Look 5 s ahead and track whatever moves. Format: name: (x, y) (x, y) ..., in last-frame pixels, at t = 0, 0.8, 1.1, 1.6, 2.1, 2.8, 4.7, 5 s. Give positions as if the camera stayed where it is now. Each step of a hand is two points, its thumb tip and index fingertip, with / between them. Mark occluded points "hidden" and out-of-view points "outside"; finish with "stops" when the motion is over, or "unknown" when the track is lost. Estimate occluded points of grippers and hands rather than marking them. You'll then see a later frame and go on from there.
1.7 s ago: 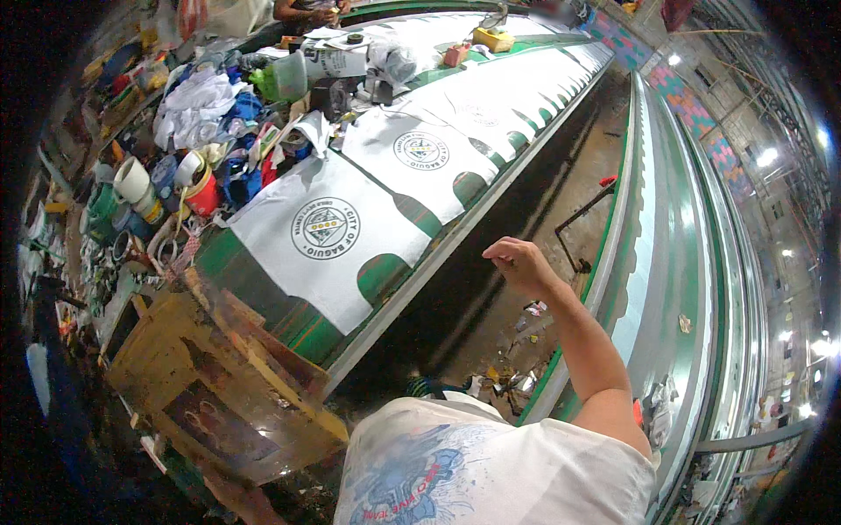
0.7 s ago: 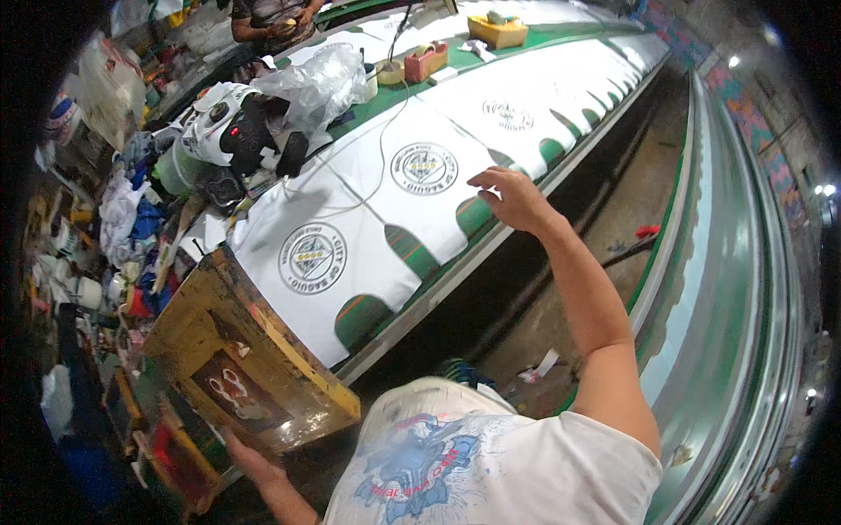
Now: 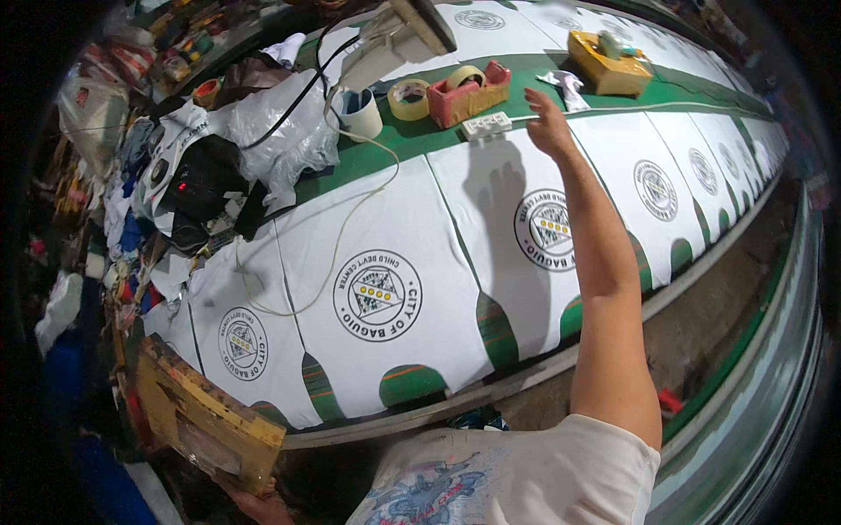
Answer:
yellow screen printing frame with bear stencil: (208, 427) (227, 489) (226, 481) (226, 513) outside outside outside outside
red tape dispenser: (469, 96) (473, 102) (481, 101) (504, 129) (252, 328) (143, 387) (145, 481) (157, 506)
left hand: (228, 472)/(210, 461) outside (304, 512)/(260, 522) outside outside outside outside outside
right hand: (532, 124)/(528, 92) (497, 85)/(492, 76) (512, 82)/(513, 72) (549, 116)/(545, 109) (279, 277)/(272, 269) (127, 371)/(124, 352) (132, 479)/(132, 479) (145, 508)/(145, 509)

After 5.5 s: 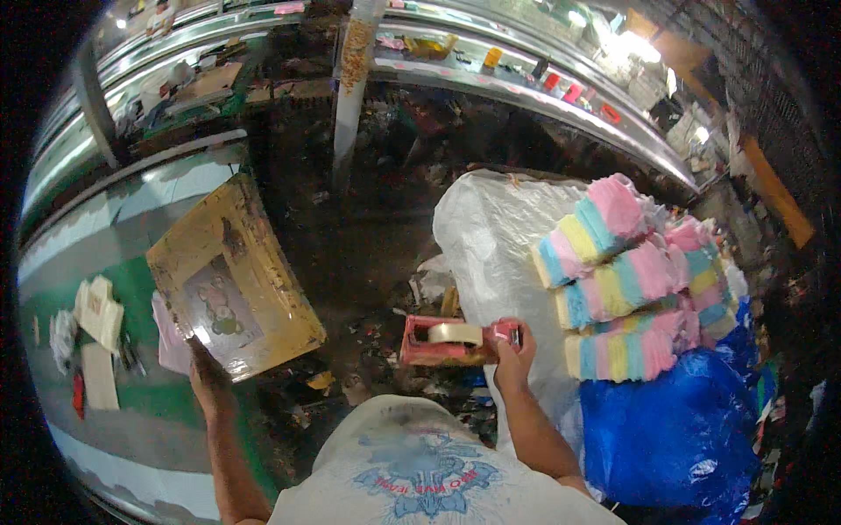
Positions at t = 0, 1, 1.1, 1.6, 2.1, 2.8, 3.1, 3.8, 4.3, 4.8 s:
yellow screen printing frame with bear stencil: (231, 285) (403, 90) (411, 86) (451, 81) (499, 77) (509, 76) (507, 80) (526, 97) stops
red tape dispenser: (457, 341) (478, 110) (483, 113) (518, 143) (563, 144) (579, 114) (572, 102) (543, 84) stops
left hand: (188, 339)/(205, 333) (368, 84)/(375, 98) (377, 80)/(383, 93) (426, 71)/(425, 82) (483, 66)/(480, 75) (499, 71)/(489, 79) (496, 76)/(485, 84) (524, 104)/(518, 113) (517, 102)/(513, 112) (513, 102)/(508, 113)
right hand: (496, 335)/(502, 324) (499, 136)/(507, 135) (504, 138)/(512, 138) (537, 157)/(540, 161) (574, 157)/(579, 159) (592, 125)/(595, 125) (584, 113)/(587, 114) (545, 91)/(545, 89) (548, 95)/(549, 89) (551, 88)/(548, 88)

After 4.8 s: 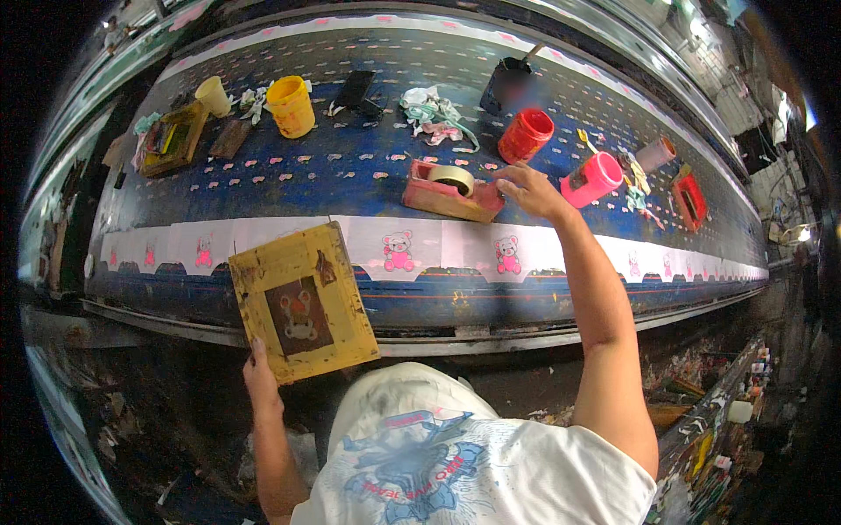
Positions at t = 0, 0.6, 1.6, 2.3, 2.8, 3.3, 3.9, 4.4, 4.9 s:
piece of clear tape: hidden hidden hidden hidden hidden hidden (518, 189) (477, 195) (424, 224)
left hand: (255, 340)/(268, 346) (256, 338)/(268, 348) (385, 242)/(375, 212) (500, 215)/(497, 193) (496, 211)/(496, 194) (499, 206)/(493, 193) (503, 209)/(501, 183) (473, 197)/(464, 185) (410, 231)/(408, 224)
right hand: (499, 185)/(497, 175) (494, 187)/(494, 185) (498, 195)/(505, 196) (502, 199)/(505, 199) (497, 196)/(503, 198) (496, 201)/(501, 200) (528, 190)/(530, 187) (483, 200)/(481, 192) (432, 234)/(432, 226)

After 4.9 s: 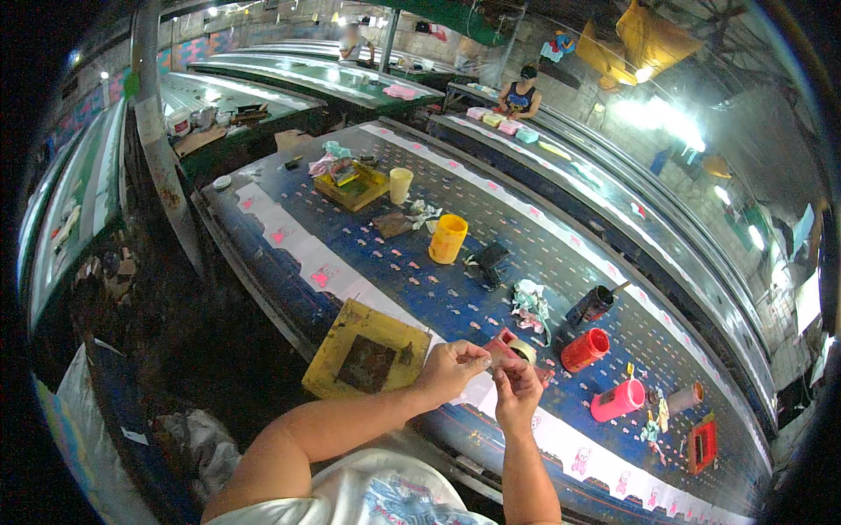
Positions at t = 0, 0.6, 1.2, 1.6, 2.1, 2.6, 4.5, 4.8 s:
yellow screen printing frame with bear stencil: (368, 358) (368, 358) (368, 358) (368, 358) (368, 358) (373, 370) (458, 305) (482, 209)
piece of clear tape: (495, 362) (445, 352) (440, 363) (419, 360) (398, 347) hidden (545, 153) (635, 237)
left hand: (485, 361)/(485, 358) (430, 345)/(443, 345) (433, 361)/(433, 359) (411, 357)/(411, 358) (392, 346)/(389, 342) (375, 352)/(377, 349) (367, 318)/(378, 283) (407, 295)/(405, 256)
right hand: (496, 371)/(500, 366) (448, 382)/(459, 352) (435, 381)/(451, 358) (426, 358)/(431, 357) (427, 354)/(431, 339) (400, 368)/(401, 359) (523, 259)/(554, 199) (633, 269)/(658, 233)

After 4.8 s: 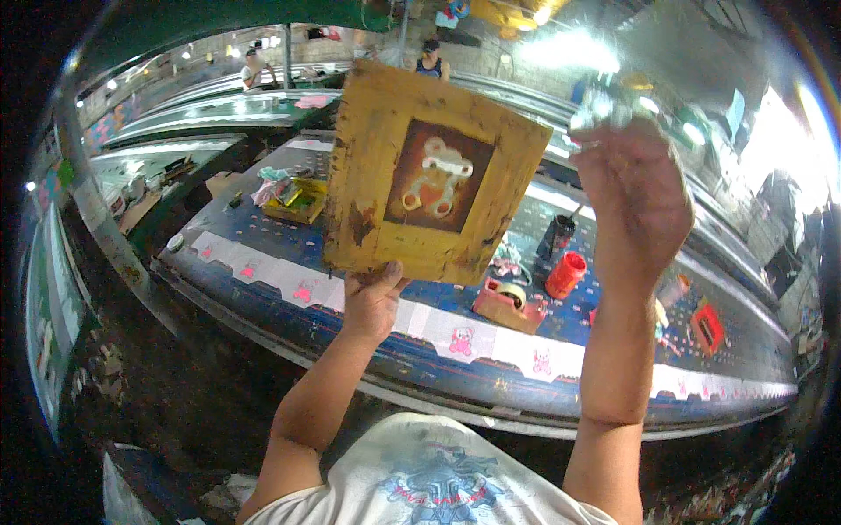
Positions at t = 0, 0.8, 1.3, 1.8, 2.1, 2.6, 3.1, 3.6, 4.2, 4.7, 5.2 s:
yellow screen printing frame with bear stencil: (431, 175) (682, 200) (758, 195) (759, 219) (781, 218) (826, 258) (805, 238) (790, 254) (747, 159) (747, 148) (763, 160)
piece of clear tape: (573, 139) (744, 275) (803, 283) (805, 292) hidden hidden hidden hidden (818, 256) (797, 204) (812, 199)
left hand: (397, 265)/(383, 234) (631, 289)/(632, 250) (693, 286)/(696, 237) (696, 311)/(701, 266) (714, 310)/(717, 264) (759, 335)/(766, 304) (738, 327)/(740, 283) (712, 327)/(715, 294) (617, 23)/(626, 25) (617, 6)/(617, 4) (640, 16)/(639, 12)
right hand: (579, 161)/(587, 132) (746, 287)/(748, 282) (806, 287)/(809, 284) (806, 298)/(808, 294) unknown

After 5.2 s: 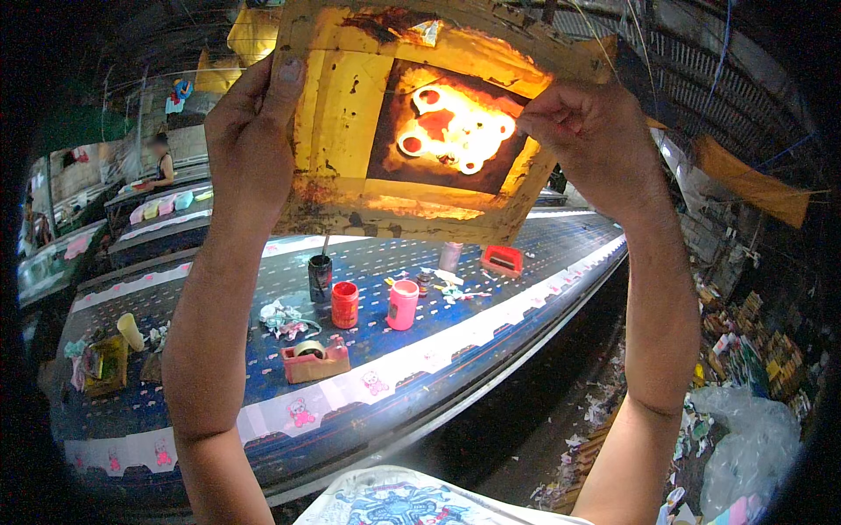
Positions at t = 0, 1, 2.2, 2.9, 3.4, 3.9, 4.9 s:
yellow screen printing frame with bear stencil: (434, 122) (428, 126) (424, 121) (409, 126) (410, 127) (410, 129) (385, 124)
piece of clear tape: (513, 115) (510, 107) (492, 116) (488, 125) (480, 126) hidden hidden
left hand: (292, 67)/(301, 56) (281, 70)/(290, 55) (298, 79)/(282, 51) (289, 86)/(274, 57) (294, 89)/(280, 61) (297, 93)/(283, 67) (289, 62)/(279, 38)
right hand: (519, 123)/(528, 124) (522, 117)/(525, 115) (501, 127)/(521, 121) (500, 133)/(521, 124) (489, 135)/(519, 127) (481, 132)/(531, 55) (472, 146)/(499, 65)

